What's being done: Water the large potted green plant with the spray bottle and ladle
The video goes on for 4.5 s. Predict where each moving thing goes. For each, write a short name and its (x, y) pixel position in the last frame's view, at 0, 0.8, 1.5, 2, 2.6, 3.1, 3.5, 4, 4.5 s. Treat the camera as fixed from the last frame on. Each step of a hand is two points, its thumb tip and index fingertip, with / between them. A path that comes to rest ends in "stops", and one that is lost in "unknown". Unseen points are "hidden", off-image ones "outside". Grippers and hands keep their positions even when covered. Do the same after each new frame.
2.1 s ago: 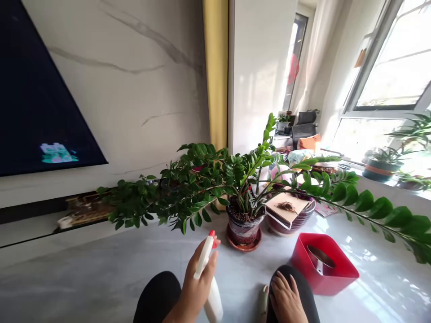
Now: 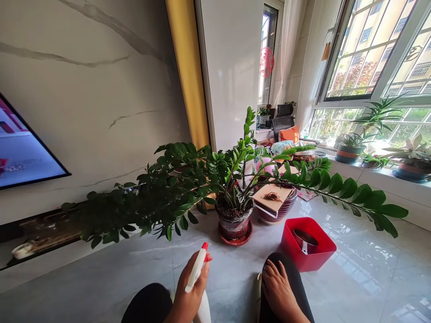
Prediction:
white spray bottle with red nozzle: (199, 287) (203, 289) (203, 289) (200, 287) (198, 283) (198, 285) (201, 284) (205, 287) (210, 289)
left hand: (207, 264)/(208, 251) (213, 266)/(214, 268) (210, 265)/(212, 252) (205, 260)/(205, 249) (197, 256)/(199, 246) (198, 255)/(198, 250) (202, 257)/(202, 245) (208, 259)/(207, 246) (212, 265)/(212, 253)

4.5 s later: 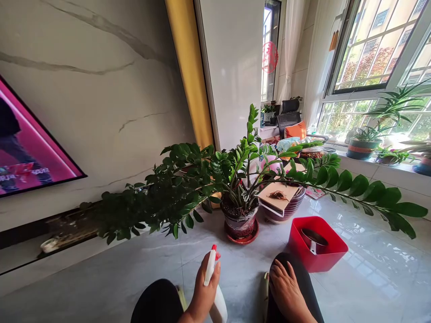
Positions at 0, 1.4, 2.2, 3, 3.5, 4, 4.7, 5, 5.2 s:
white spray bottle with red nozzle: (214, 286) (217, 287) (216, 288) (224, 292) (243, 294) (268, 281) (280, 285) (282, 284) (283, 282)
left hand: (216, 263)/(216, 251) (220, 265)/(220, 252) (221, 267)/(220, 255) (233, 283)/(220, 256) (213, 293)/(216, 266) (182, 284)/(192, 277) (186, 283)/(195, 277) stops
right hand: (274, 279)/(268, 277) (275, 280)/(268, 278) (274, 280)/(268, 277) (212, 300)/(215, 262) (236, 269)/(235, 257) (256, 260)/(255, 242) (264, 256)/(264, 260) (270, 253)/(268, 253) (271, 251)/(267, 241)

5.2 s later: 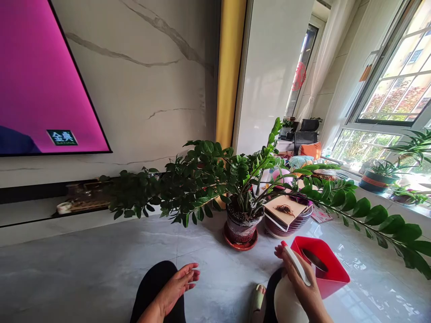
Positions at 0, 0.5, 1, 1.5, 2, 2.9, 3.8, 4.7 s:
white spray bottle with red nozzle: (291, 287) (294, 288) (294, 289) (301, 295) (303, 296) hidden (305, 287) (277, 276)
right hand: (283, 256)/(277, 247) (284, 255)/(282, 263) (286, 258)/(281, 251) (290, 260)/(288, 267) (296, 259)/(293, 253) unknown

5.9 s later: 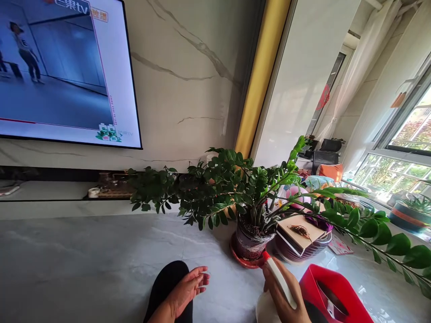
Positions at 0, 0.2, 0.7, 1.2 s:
white spray bottle with red nozzle: (272, 292) (267, 291) (268, 290) (288, 290)

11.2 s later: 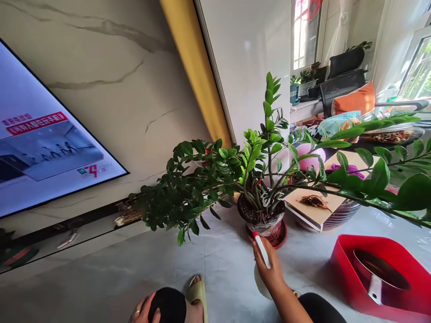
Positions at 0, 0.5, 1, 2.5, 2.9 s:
white spray bottle with red nozzle: (263, 266) (267, 264) (268, 262) (260, 273) (223, 302)
right hand: (254, 245)/(252, 238) (257, 248)/(254, 240) (259, 247)/(256, 240) (252, 258)/(252, 246) (214, 290)/(212, 272)

